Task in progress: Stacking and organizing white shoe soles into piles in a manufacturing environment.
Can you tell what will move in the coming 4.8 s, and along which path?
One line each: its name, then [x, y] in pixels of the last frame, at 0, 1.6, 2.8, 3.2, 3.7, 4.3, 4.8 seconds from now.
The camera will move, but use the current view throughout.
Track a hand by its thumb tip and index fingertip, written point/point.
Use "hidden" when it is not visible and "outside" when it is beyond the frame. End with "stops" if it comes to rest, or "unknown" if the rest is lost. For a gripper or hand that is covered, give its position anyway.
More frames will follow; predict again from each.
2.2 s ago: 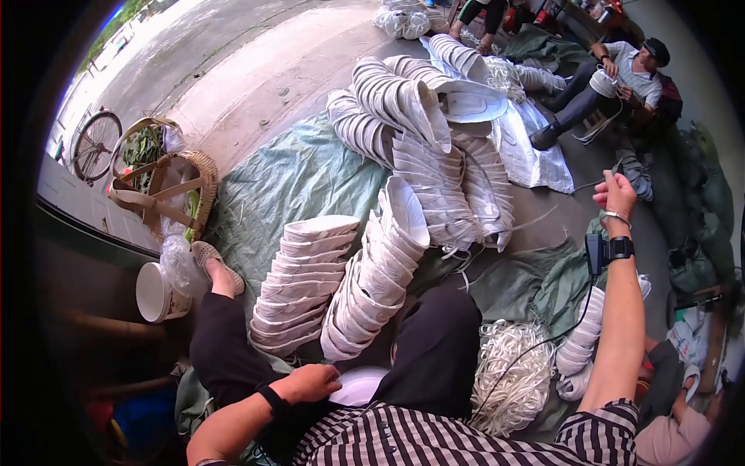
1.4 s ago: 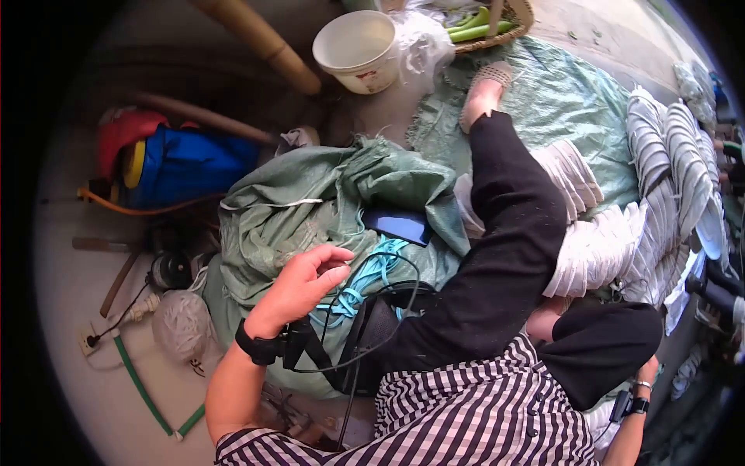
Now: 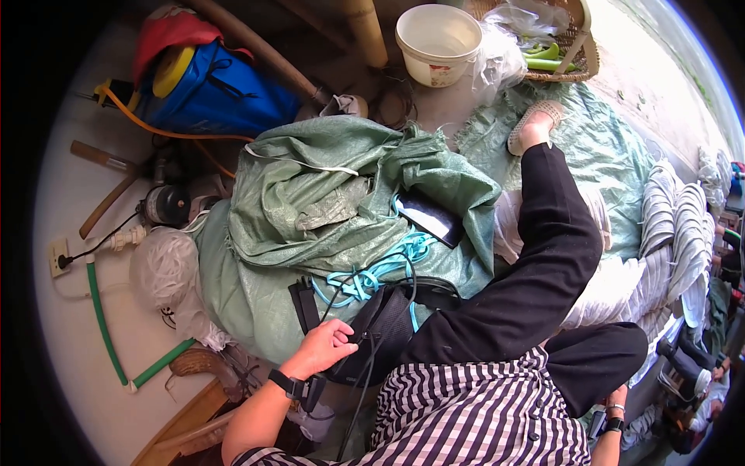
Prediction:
stack of nested white shoe uppers: [613, 291] [613, 291] [613, 291] [613, 291] [591, 292] [572, 306] [569, 315]
left hand: [355, 349]/[347, 333] [339, 383]/[328, 362] [548, 360]/[549, 344] [617, 316]/[612, 309] [577, 324]/[580, 318] [564, 314]/[567, 298] [557, 309]/[549, 309]
right hand: [610, 380]/[606, 379] [595, 378]/[597, 372] [622, 369]/[620, 374] [627, 324]/[624, 328] [600, 303]/[596, 301] [571, 314]/[569, 312] [569, 327]/[567, 324]

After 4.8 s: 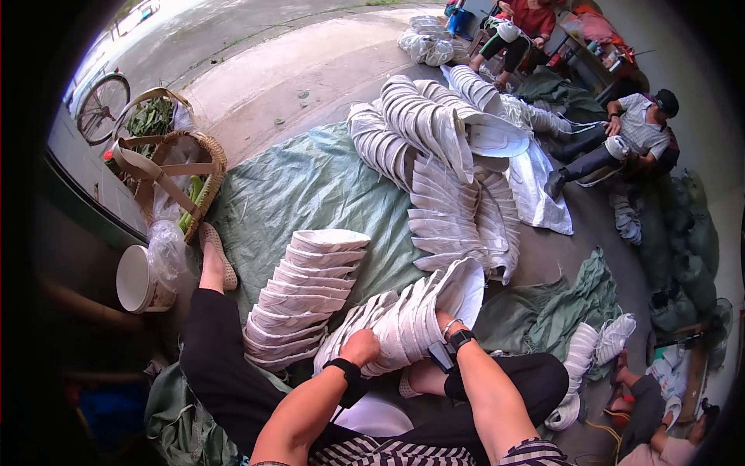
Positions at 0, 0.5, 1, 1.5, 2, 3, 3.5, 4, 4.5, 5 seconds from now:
stack of nested white shoe uppers: [402, 320] [389, 320] [382, 318] [390, 330] [400, 328] [397, 351] [399, 345] [419, 322] [427, 323] [415, 323]
left hand: [373, 339]/[372, 344] [341, 342]/[353, 340] [345, 356]/[353, 349] [360, 362]/[370, 358] [376, 366]/[386, 364] [376, 374]/[383, 364] [377, 367]/[384, 359] [404, 350]/[412, 340] [429, 336]/[434, 326] [391, 346]/[393, 348]
right hand: [420, 321]/[421, 318] [388, 322]/[388, 315] [378, 338]/[374, 330] [383, 343]/[380, 334] [399, 334]/[398, 326] [400, 367]/[399, 358] [386, 365]/[385, 356] [421, 335]/[421, 328] [449, 327]/[452, 322] [441, 306]/[445, 307]

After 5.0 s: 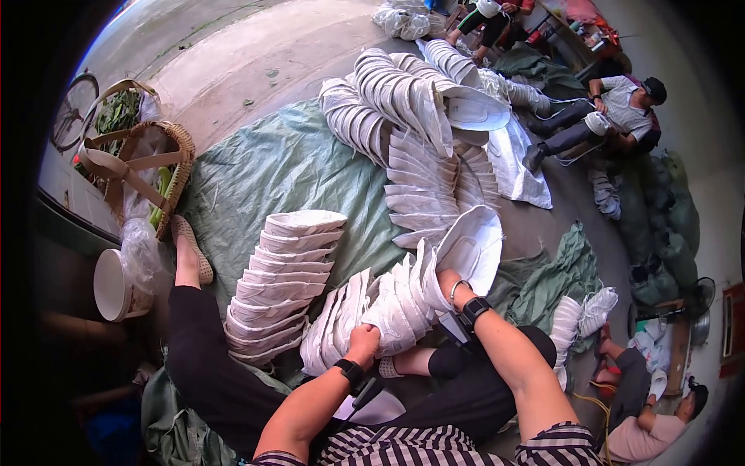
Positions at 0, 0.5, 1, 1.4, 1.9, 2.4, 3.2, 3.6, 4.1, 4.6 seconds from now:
stack of nested white shoe uppers: [398, 303] [387, 305] [397, 293] [380, 293] [378, 291] [375, 293] [382, 279] stops
left hand: [376, 329]/[378, 331] [370, 327]/[364, 328] [386, 317]/[388, 320] [346, 309]/[351, 315] [299, 358]/[298, 356] [313, 360]/[317, 361] [336, 336]/[337, 325] [342, 330]/[343, 320] [340, 333]/[341, 324] [339, 337]/[339, 329]
right hand: [424, 285]/[428, 285] [444, 258]/[433, 269] [414, 284]/[419, 274] [402, 276]/[401, 262] [369, 319]/[371, 317] [368, 322]/[368, 320] [363, 295]/[357, 310] [362, 302]/[362, 307] [362, 312]/[359, 315] [356, 315]/[354, 322]

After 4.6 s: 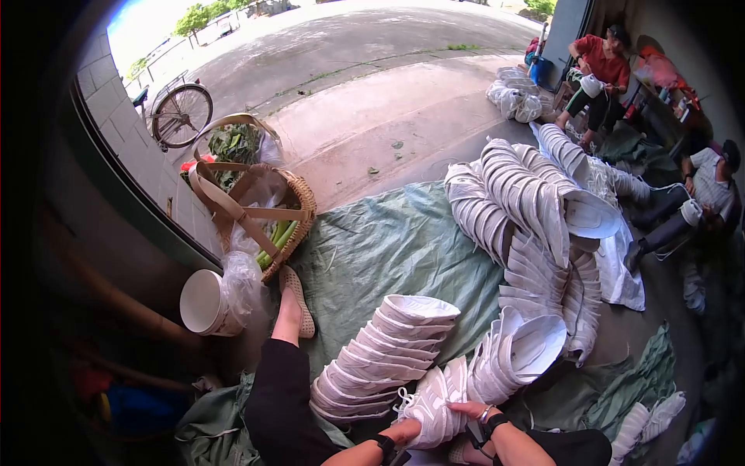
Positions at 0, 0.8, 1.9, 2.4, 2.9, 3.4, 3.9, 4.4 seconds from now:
stack of nested white shoe uppers: [477, 375] [465, 392] [463, 402] [463, 404] [456, 391] [483, 378] stops
thin grey tying string: hidden hidden [551, 382] hidden hidden hidden [549, 429] [346, 437]
left hand: [422, 417]/[423, 408] [384, 428]/[384, 430] [364, 437]/[361, 435] [382, 428]/[383, 432] [384, 439]/[379, 438] [384, 441]/[376, 440] [371, 435]/[365, 431] [290, 405]/[297, 417]
right hand: [447, 403]/[441, 407] [495, 359]/[512, 354] [561, 382]/[559, 378] [644, 388]/[641, 388] [519, 396]/[518, 392] [512, 418]/[515, 426] [584, 450]/[581, 458] [505, 390]/[506, 383]

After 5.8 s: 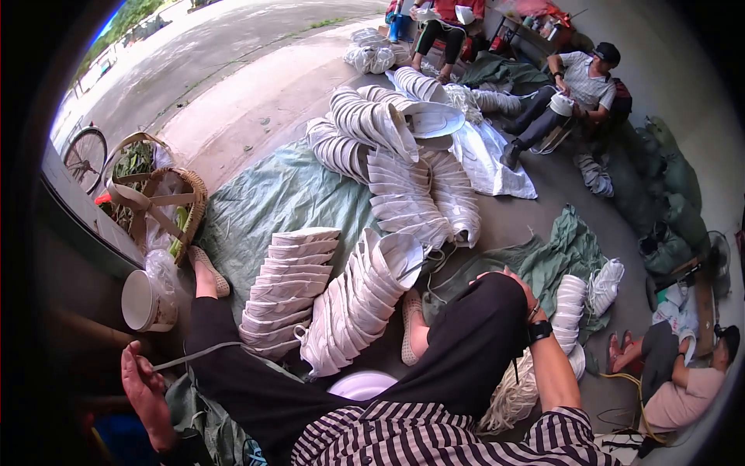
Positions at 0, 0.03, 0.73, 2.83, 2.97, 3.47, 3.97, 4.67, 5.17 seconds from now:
stack of nested white shoe uppers: [287, 289] [287, 289] [287, 289] [303, 300] [298, 297] [296, 253] [324, 270] [324, 265] [320, 273]
thin grey tying string: [196, 354] [197, 356] [233, 370] hidden hidden hidden hidden hidden hidden
left hand: [121, 356]/[130, 345] [131, 355]/[142, 345] [200, 337]/[212, 339] [251, 365]/[255, 364] [243, 349]/[244, 349] [230, 297]/[238, 299] [268, 325]/[272, 329] [281, 312]/[288, 306] [273, 306]/[277, 298]
right hand: [495, 284]/[489, 275] [498, 285]/[492, 276] [463, 248]/[458, 256] [290, 272]/[294, 269] [295, 271]/[298, 265] [328, 242]/[326, 226] [349, 241]/[358, 235] [314, 266]/[321, 266] [316, 276]/[314, 279]

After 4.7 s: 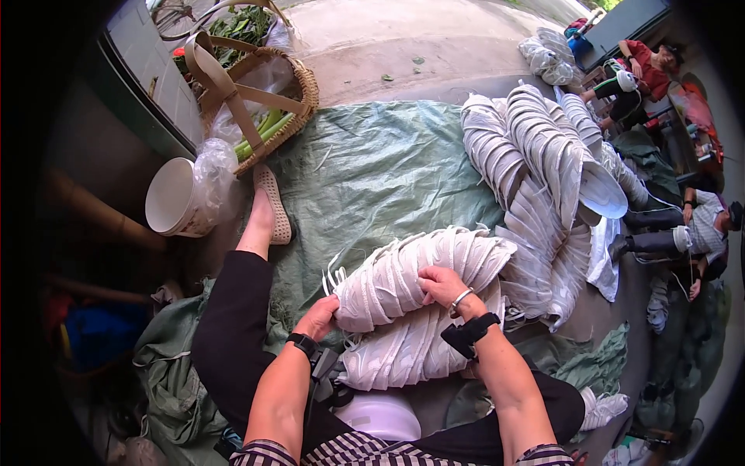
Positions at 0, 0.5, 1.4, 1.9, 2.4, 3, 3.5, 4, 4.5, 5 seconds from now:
stack of nested white shoe uppers: [417, 271] [411, 280] [407, 276] [410, 271] [413, 275] [410, 268] [409, 268] [401, 272] [414, 260] [414, 266]
left hand: [345, 302]/[355, 296] [342, 300]/[350, 288] [339, 304]/[335, 294] [360, 302]/[363, 287] [360, 294]/[359, 284] [359, 292]/[361, 284] [358, 292]/[364, 287] [328, 301]/[326, 302] [401, 283]/[410, 266] [399, 272]/[404, 275]
right hand: [415, 283]/[420, 284] [411, 294]/[407, 295] [408, 302]/[396, 296] [397, 292]/[387, 288] [392, 299]/[380, 295] [390, 300]/[378, 297] [387, 293]/[377, 292] [385, 303]/[376, 296] [431, 266]/[430, 258] [454, 248]/[465, 246]

